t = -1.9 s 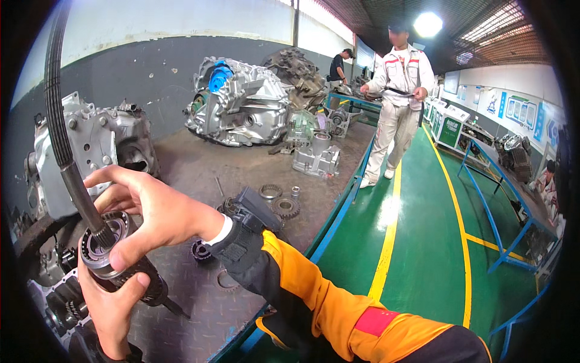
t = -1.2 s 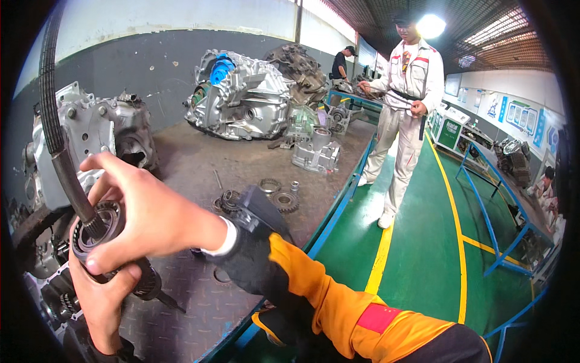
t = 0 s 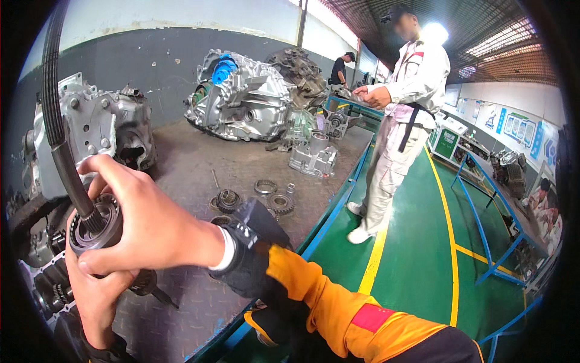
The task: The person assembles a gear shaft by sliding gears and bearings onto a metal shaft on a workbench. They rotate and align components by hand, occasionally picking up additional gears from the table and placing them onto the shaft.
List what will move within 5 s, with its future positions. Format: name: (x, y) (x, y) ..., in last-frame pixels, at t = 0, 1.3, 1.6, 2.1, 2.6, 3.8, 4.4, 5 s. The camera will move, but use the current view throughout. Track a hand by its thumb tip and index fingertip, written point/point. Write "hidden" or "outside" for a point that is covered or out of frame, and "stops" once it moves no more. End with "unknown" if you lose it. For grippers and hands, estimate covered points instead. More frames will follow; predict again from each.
splined metal shaft with gear stack and bearing: (94, 222) (99, 217) (100, 213) (103, 210) (100, 215) (109, 207) (112, 206) (112, 222)
left hand: (129, 267)/(95, 213) (129, 258)/(93, 203) (119, 269)/(69, 197) (252, 341)/(249, 270) (264, 317)/(249, 240) (255, 310)/(257, 243) (231, 314)/(210, 256) (63, 224)/(84, 216)
right hand: (94, 261)/(83, 177) (97, 250)/(92, 176) (95, 248)/(89, 177) (90, 269)/(78, 188) (87, 274)/(88, 206) (92, 252)/(91, 188) (99, 239)/(96, 182) (110, 262)/(92, 187)

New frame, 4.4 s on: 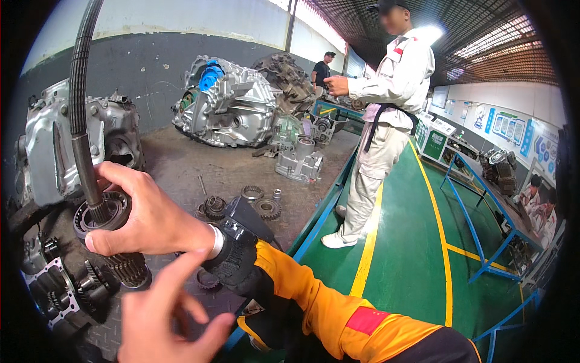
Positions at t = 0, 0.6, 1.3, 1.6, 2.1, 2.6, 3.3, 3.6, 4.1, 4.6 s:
splined metal shaft with gear stack and bearing: (101, 213) (101, 229) (90, 234) (107, 232) (124, 220) (100, 199) (103, 202) (105, 205) (100, 209) (89, 211)
left hand: (219, 319)/(196, 262) (55, 232)/(74, 223) (132, 281)/(123, 253) (154, 282)/(137, 245) (159, 271)/(149, 237) (132, 239)/(128, 212) (142, 257)/(133, 215) (145, 255)/(135, 215) (147, 256)/(136, 218) (133, 252)/(122, 224)
right hand: (89, 246)/(86, 190) (101, 269)/(82, 195) (89, 277)/(78, 207) (136, 282)/(89, 167) (122, 254)/(114, 138) (97, 238)/(97, 161) (97, 243)/(88, 162) (107, 252)/(95, 185) (104, 258)/(89, 192) (95, 260)/(82, 209)

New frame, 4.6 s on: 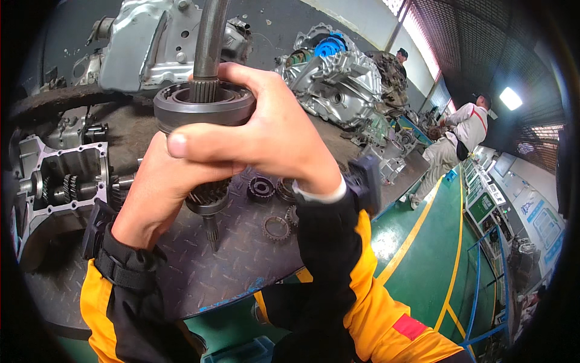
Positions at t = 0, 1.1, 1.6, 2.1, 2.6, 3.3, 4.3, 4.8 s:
splined metal shaft with gear stack and bearing: (204, 98) (233, 122) (223, 125) (199, 115) (182, 107) (163, 114) (164, 107) (165, 110)
left hand: (235, 167)/(231, 133) (262, 199)/(253, 139) (243, 198)/(240, 141) (228, 186)/(217, 133) (206, 176)/(205, 139) (179, 184)/(173, 138) (161, 176)/(166, 146) (173, 175)/(170, 139)
right hand: (190, 153)/(191, 93) (224, 171)/(191, 92) (218, 183)/(188, 91) (191, 166)/(196, 100) (177, 154)/(192, 97) (171, 159)/(201, 90) (186, 158)/(191, 89) (177, 157)/(198, 96)

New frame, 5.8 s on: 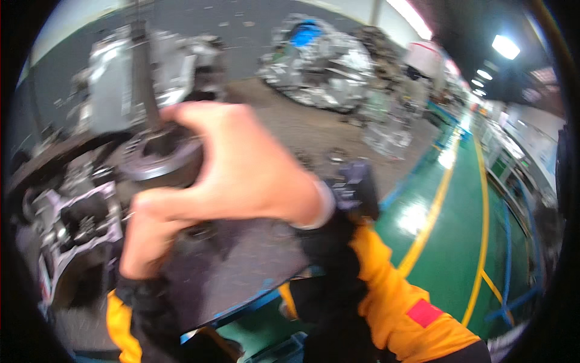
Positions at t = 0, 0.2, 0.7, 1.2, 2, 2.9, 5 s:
splined metal shaft with gear stack and bearing: (159, 148) (178, 141) (163, 151) (173, 147) (194, 141) (189, 140) (206, 132)
left hand: (196, 215)/(194, 198) (219, 209)/(209, 160) (213, 213)/(207, 178) (225, 209)/(210, 160) (236, 203)/(225, 163) (233, 199)/(215, 149) unknown
right hand: (151, 204)/(162, 136) (144, 195)/(162, 124) (135, 195)/(144, 138) (151, 197)/(144, 118) (274, 33)/(186, 78) (224, 56)/(209, 73) (194, 94)/(191, 91)

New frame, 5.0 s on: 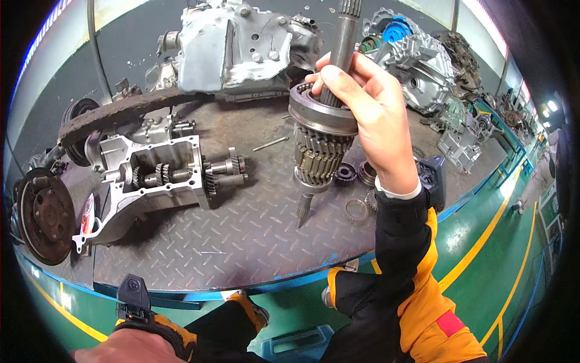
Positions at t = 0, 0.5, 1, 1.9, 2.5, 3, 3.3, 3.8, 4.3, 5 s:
splined metal shaft with gear stack and bearing: (328, 104) (332, 103) (330, 103) (313, 112) (307, 127) (216, 210) (223, 231) (236, 226) (244, 221) (240, 216)
right hand: (325, 69)/(315, 65) (328, 68)/(318, 66) (327, 70)/(317, 66) (307, 77)/(297, 69) (302, 90)/(296, 79) (222, 203)/(221, 200) (229, 223)/(222, 225) (241, 220)/(232, 218) (248, 214)/(239, 215) (262, 227)/(257, 226)

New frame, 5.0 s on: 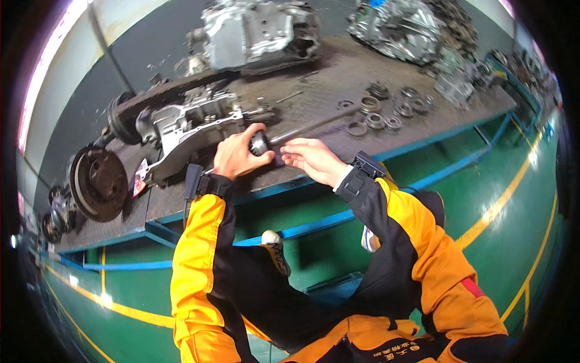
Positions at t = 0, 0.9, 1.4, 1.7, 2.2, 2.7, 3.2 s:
splined metal shaft with gear stack and bearing: (270, 142) (265, 143) (268, 149) (269, 150) (269, 148) (273, 150) (253, 151)
small helical steel gear: (374, 122) (373, 122) (377, 121) (374, 108) (302, 140) (267, 151) (263, 154)
left hand: (272, 155)/(261, 129) (265, 155)/(257, 132) (264, 166)/(257, 137) stops
right hand: (287, 147)/(284, 148) (380, 123)/(381, 112) (378, 131)/(378, 113) (382, 118)/(365, 100) (307, 143)/(291, 126) (283, 154)/(277, 140) (282, 155)/(268, 142)

